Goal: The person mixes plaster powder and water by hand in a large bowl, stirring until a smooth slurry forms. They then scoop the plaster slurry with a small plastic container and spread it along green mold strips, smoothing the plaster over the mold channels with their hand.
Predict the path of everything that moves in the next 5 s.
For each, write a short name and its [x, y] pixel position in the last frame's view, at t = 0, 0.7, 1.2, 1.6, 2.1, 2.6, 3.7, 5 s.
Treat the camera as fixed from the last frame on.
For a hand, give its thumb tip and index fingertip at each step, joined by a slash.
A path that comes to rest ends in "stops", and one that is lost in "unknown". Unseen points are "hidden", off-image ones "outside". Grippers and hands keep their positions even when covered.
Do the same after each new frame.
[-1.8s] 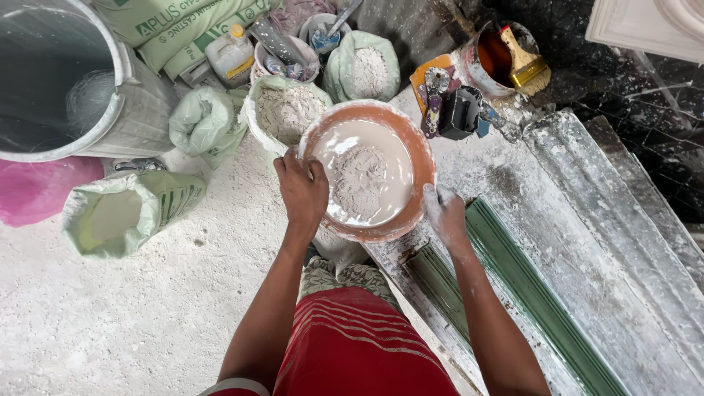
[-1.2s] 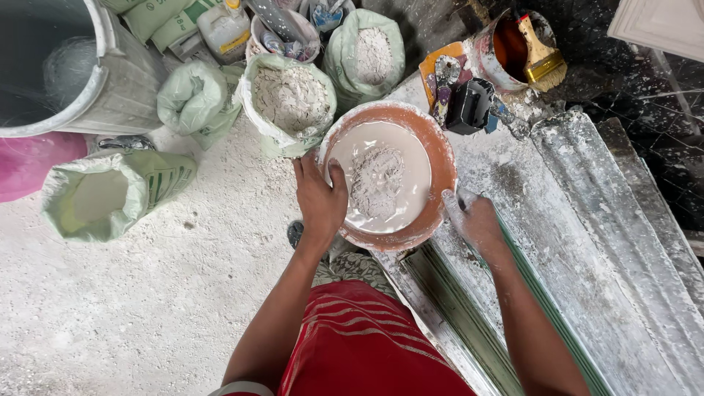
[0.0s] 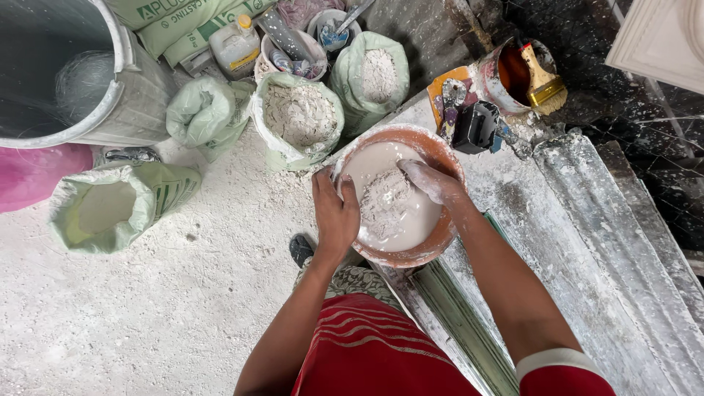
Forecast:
left hand: [345, 181]/[333, 166] [348, 186]/[334, 170] [352, 184]/[341, 170] [355, 185]/[344, 170] [355, 187]/[342, 176] [354, 186]/[341, 173] [354, 188]/[343, 181] [347, 185]/[336, 174]
right hand: [395, 160]/[391, 170] [396, 223]/[388, 219] [397, 163]/[401, 166] [389, 168]/[396, 169] [378, 233]/[399, 215] [387, 183]/[401, 190] [373, 226]/[399, 208] [365, 203]/[368, 201]

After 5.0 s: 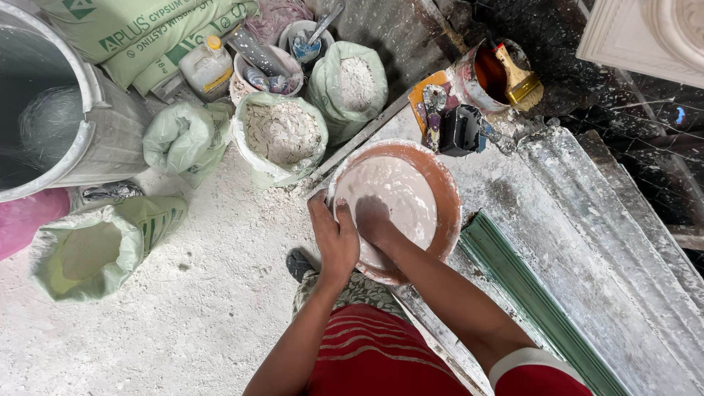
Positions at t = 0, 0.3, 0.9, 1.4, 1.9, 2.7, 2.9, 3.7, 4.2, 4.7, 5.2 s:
right hand: [358, 213]/[360, 210] [365, 214]/[373, 217] [375, 214]/[374, 215] [379, 196]/[374, 193] [360, 219]/[360, 222] [360, 206]/[364, 202] [362, 206]/[362, 205] [378, 221]/[380, 213] [373, 216]/[373, 207] [402, 217]/[403, 207] [382, 221]/[382, 217]

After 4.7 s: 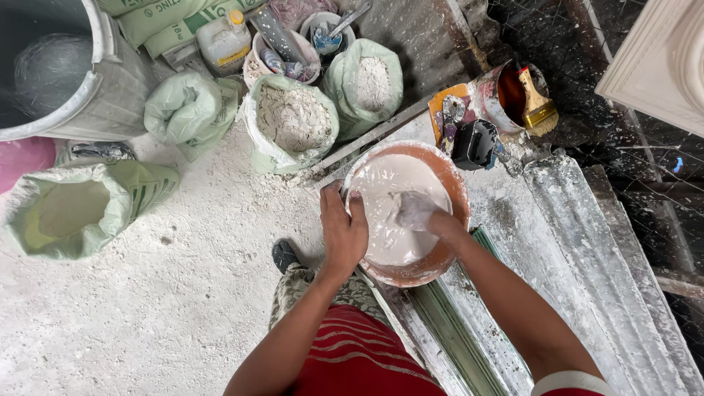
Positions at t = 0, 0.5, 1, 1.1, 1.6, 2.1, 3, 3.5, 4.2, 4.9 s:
large orange plastic mixing bowl: [406, 213] [406, 209] [400, 205] [399, 205] [402, 202] [403, 201] [408, 198] [407, 198] [408, 200] [404, 206]
left hand: [354, 196]/[343, 182] [350, 189]/[338, 175] [337, 184]/[330, 172] [336, 184]/[327, 171] [341, 180]/[331, 170] [342, 173]/[333, 163] [348, 173]/[340, 169] [348, 172]/[340, 167] [350, 174]/[340, 166] [348, 186]/[339, 175]
right hand: [399, 222]/[401, 213] [379, 224]/[380, 219] [365, 213]/[376, 206] [357, 213]/[367, 206] [370, 209]/[379, 203] [359, 212]/[368, 206] [387, 216]/[394, 212] [363, 205]/[370, 199] [367, 197]/[371, 192] [398, 218]/[396, 208]

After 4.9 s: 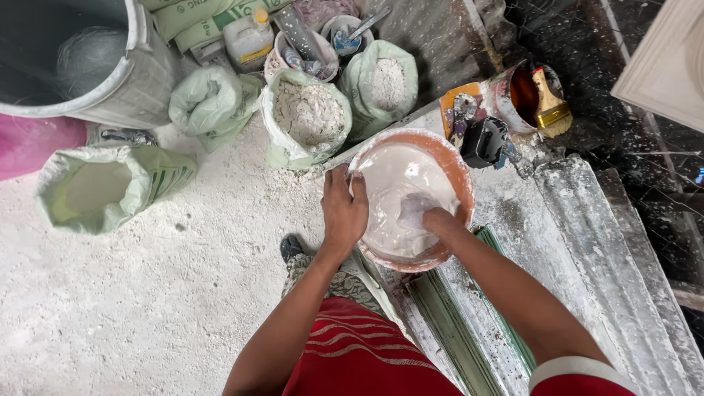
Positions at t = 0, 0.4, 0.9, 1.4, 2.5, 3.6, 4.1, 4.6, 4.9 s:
large orange plastic mixing bowl: [410, 199] [409, 201] [408, 200] [407, 199] [394, 201] [397, 202] stops
right hand: [405, 216]/[404, 207] [391, 225]/[393, 214] [374, 210]/[375, 197] [389, 211]/[391, 195] [360, 220]/[361, 209] [364, 223]/[365, 217] [374, 195]/[375, 192] [374, 209]/[373, 208] [393, 214]/[393, 207]

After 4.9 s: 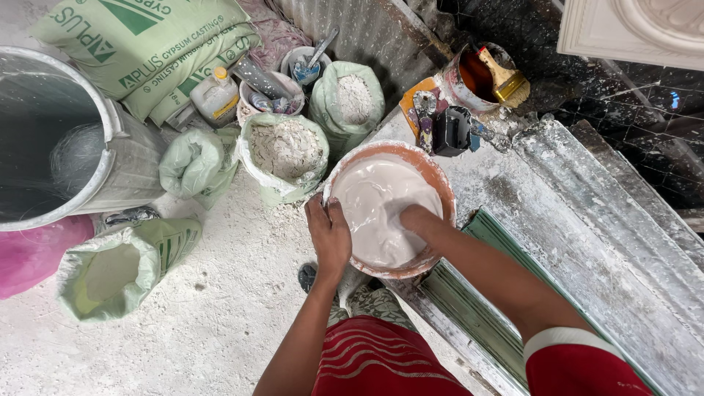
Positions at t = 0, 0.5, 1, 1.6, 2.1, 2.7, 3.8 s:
right hand: [391, 220]/[389, 213] [385, 236]/[382, 230] [366, 238]/[364, 233] [376, 248]/[385, 228] [350, 229]/[356, 224] [357, 243]/[359, 240] unknown

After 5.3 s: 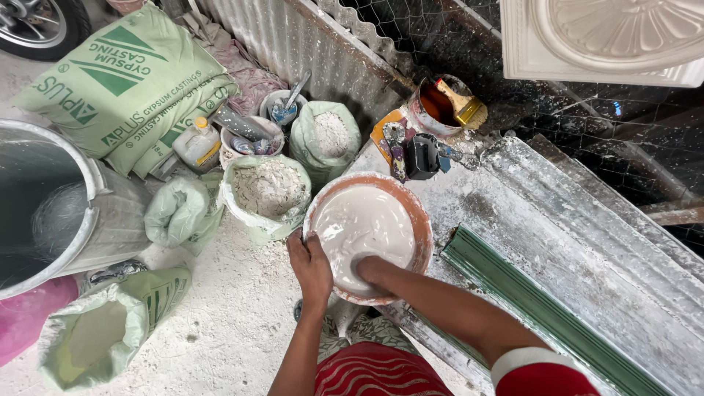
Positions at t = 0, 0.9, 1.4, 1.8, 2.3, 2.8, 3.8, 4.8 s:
large orange plastic mixing bowl: [367, 238] [368, 238] [364, 238] [360, 239] [353, 240] [343, 239] [340, 236] [357, 239]
left hand: [312, 236]/[304, 228] [312, 237]/[307, 229] [307, 236]/[301, 228] [303, 238]/[297, 229] [293, 240]/[294, 229] [286, 239]/[283, 229] [276, 240]/[282, 231] [294, 241]/[295, 233]

